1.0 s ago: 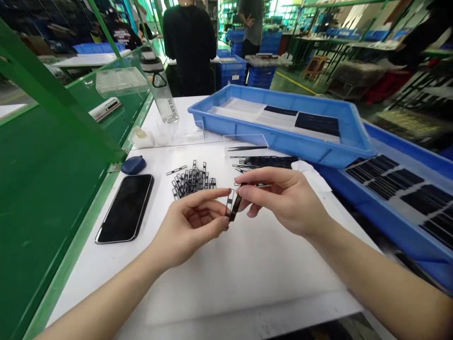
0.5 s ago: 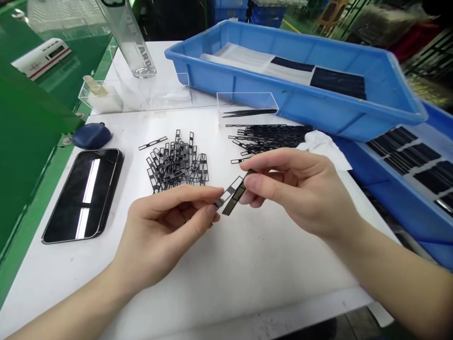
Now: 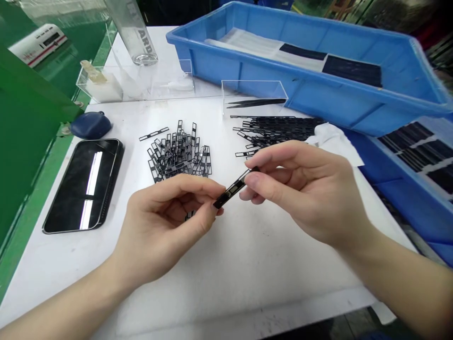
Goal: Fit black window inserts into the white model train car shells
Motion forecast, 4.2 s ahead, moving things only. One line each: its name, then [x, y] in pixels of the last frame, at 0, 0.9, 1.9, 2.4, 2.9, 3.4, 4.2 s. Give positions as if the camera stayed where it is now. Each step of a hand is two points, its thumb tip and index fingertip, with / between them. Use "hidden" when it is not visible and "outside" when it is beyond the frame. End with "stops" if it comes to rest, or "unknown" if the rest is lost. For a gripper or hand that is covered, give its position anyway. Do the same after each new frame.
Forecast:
short black window frame: [231, 189] [228, 187] [230, 187] [229, 186] [228, 186] [231, 196] [235, 201]
dark tinted window pane strip: [231, 193] [228, 188] [230, 188] [229, 187] [228, 186] [231, 197] [235, 202]
left hand: [217, 204]/[227, 195] [219, 197]/[218, 185] [212, 194]/[213, 186] [215, 193]/[212, 188] [211, 191]/[208, 185] [203, 210]/[201, 205] [200, 209]/[166, 190]
right hand: [243, 181]/[247, 171] [237, 181]/[249, 179] [244, 173]/[239, 181] [241, 175]/[242, 187] [244, 181]/[239, 188] [244, 205]/[243, 193] [248, 207]/[248, 202]

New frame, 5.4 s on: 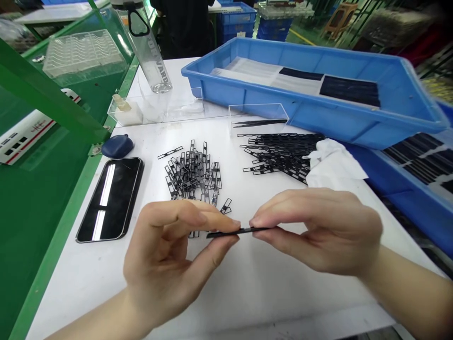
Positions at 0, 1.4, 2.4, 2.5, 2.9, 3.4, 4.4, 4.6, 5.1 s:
short black window frame: [237, 231] [234, 234] [241, 233] [235, 235] [238, 231] [240, 225] [256, 222] [250, 231] [257, 222]
dark tinted window pane strip: [237, 232] [234, 235] [241, 234] [235, 236] [238, 231] [240, 226] [256, 222] [250, 231] [257, 222]
left hand: [228, 241]/[204, 227] [228, 241]/[204, 247] [230, 240]/[198, 253] [231, 244]/[204, 251] [234, 237]/[205, 245] [227, 236]/[188, 220] [233, 237]/[208, 221] [236, 242]/[209, 227] [234, 232]/[199, 224]
right hand: [257, 232]/[258, 235] [250, 235]/[248, 223] [250, 241]/[258, 242] [249, 237]/[248, 233] [250, 234]/[251, 237] [254, 225]/[255, 222] [251, 228]/[244, 224] [249, 235]/[244, 229] [249, 228]/[245, 223]

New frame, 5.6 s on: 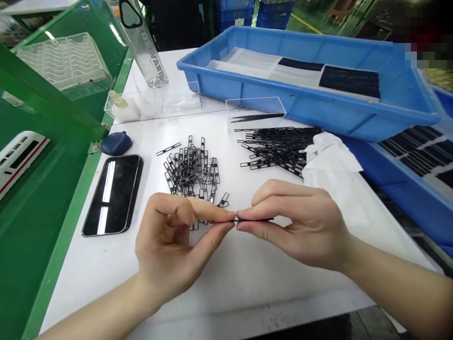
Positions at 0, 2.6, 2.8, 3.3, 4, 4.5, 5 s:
short black window frame: [248, 220] outside outside [261, 292] [244, 292] [246, 299] [249, 297]
dark tinted window pane strip: [248, 220] outside outside [261, 292] [244, 292] [246, 299] [249, 297]
white model train car shell: [18, 162] [216, 318] [305, 277] [310, 271] [308, 276] [318, 287] [327, 269]
left hand: [227, 227]/[199, 229] outside/[111, 337] [217, 309]/[221, 255] [223, 306]/[236, 255] [224, 305]/[241, 262] [235, 312]/[246, 269] [230, 300]/[237, 271]
right hand: [241, 227]/[242, 223] outside outside/[368, 339] [284, 282]/[292, 285] [270, 285]/[272, 283] [269, 286]/[272, 295] [280, 293]/[305, 310]

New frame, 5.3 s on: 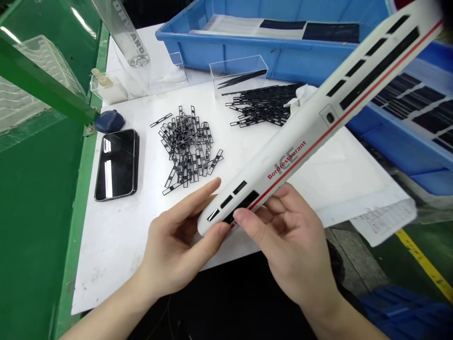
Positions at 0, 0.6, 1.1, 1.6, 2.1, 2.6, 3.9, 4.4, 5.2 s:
short black window frame: [242, 207] [236, 202] [233, 207] [231, 210] [232, 207] [229, 201] [234, 198] [235, 200] [237, 211]
dark tinted window pane strip: [242, 207] [236, 202] [233, 207] [231, 210] [232, 207] [229, 201] [234, 198] [235, 200] [237, 211]
white model train car shell: [311, 130] [293, 114] [300, 116] [292, 119] [289, 115] [272, 109] [262, 112] [276, 109] [302, 119]
left hand: [229, 223]/[227, 185] [226, 220]/[228, 187] [223, 221]/[227, 186] [224, 227]/[225, 189] [222, 223]/[222, 187] [222, 220]/[221, 185] [234, 241]/[224, 185] [230, 236]/[226, 184] [229, 231]/[228, 185]
right hand: [235, 214]/[244, 195] [226, 206]/[229, 187] [237, 193]/[232, 193] [238, 194]/[237, 189] [227, 199]/[227, 187] [223, 197]/[222, 176] [219, 234]/[218, 197] [219, 223]/[223, 197] [243, 185]/[240, 181]

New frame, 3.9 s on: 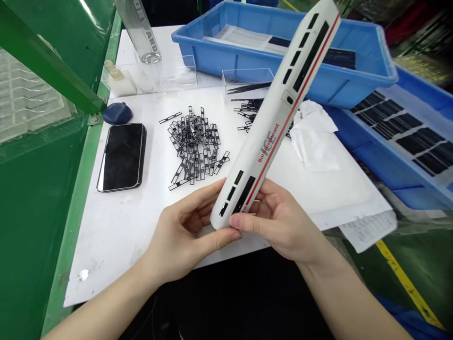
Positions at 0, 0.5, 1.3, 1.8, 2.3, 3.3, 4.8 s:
short black window frame: [244, 195] [245, 196] [246, 206] [240, 209] [240, 231] [246, 311] [252, 217]
dark tinted window pane strip: [244, 195] [245, 196] [246, 206] [240, 209] [240, 231] [246, 311] [252, 217]
white model train car shell: [277, 118] [290, 117] [310, 128] [304, 122] [308, 153] [280, 180] [298, 121]
left hand: [241, 235]/[237, 182] [237, 230]/[239, 180] [235, 226]/[239, 182] [241, 214]/[249, 180] [248, 232]/[256, 205] [263, 295]/[264, 225] [254, 245]/[258, 177]
right hand: [229, 227]/[228, 193] [231, 216]/[235, 193] [255, 183]/[252, 179] [260, 190]/[243, 200] [263, 224]/[248, 238] [264, 290]/[253, 302] [269, 194]/[261, 208]

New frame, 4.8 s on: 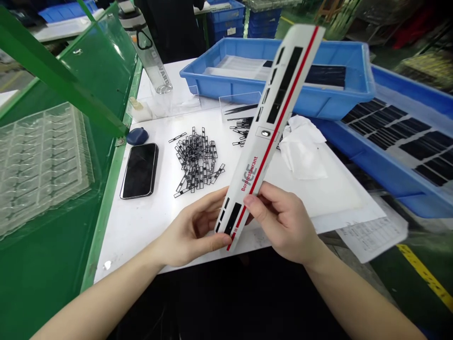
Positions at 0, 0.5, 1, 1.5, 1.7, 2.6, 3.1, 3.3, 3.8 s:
short black window frame: [233, 218] [271, 204] hidden hidden hidden hidden hidden hidden hidden
dark tinted window pane strip: [233, 218] [271, 204] hidden hidden hidden hidden hidden hidden hidden
white model train car shell: [265, 144] [292, 101] [246, 198] [244, 189] [245, 188] [252, 206] [248, 204] [248, 205] [251, 208]
long black window frame strip: hidden hidden hidden hidden hidden [327, 127] [316, 192] [309, 190] [298, 189]
left hand: [235, 242]/[238, 187] [208, 205]/[216, 176] [210, 175]/[223, 185] [219, 198]/[223, 189] [216, 201]/[222, 190] [258, 218]/[245, 206] [258, 220]/[252, 188] [251, 216]/[258, 190] [247, 215]/[261, 192]
right hand: [244, 200]/[240, 212] [269, 192]/[259, 181] [306, 191]/[289, 188] [264, 137]/[260, 137] [254, 141]/[250, 140] [333, 127]/[316, 131] [310, 191]/[298, 194] [301, 190]/[296, 187] [283, 190]/[286, 192]

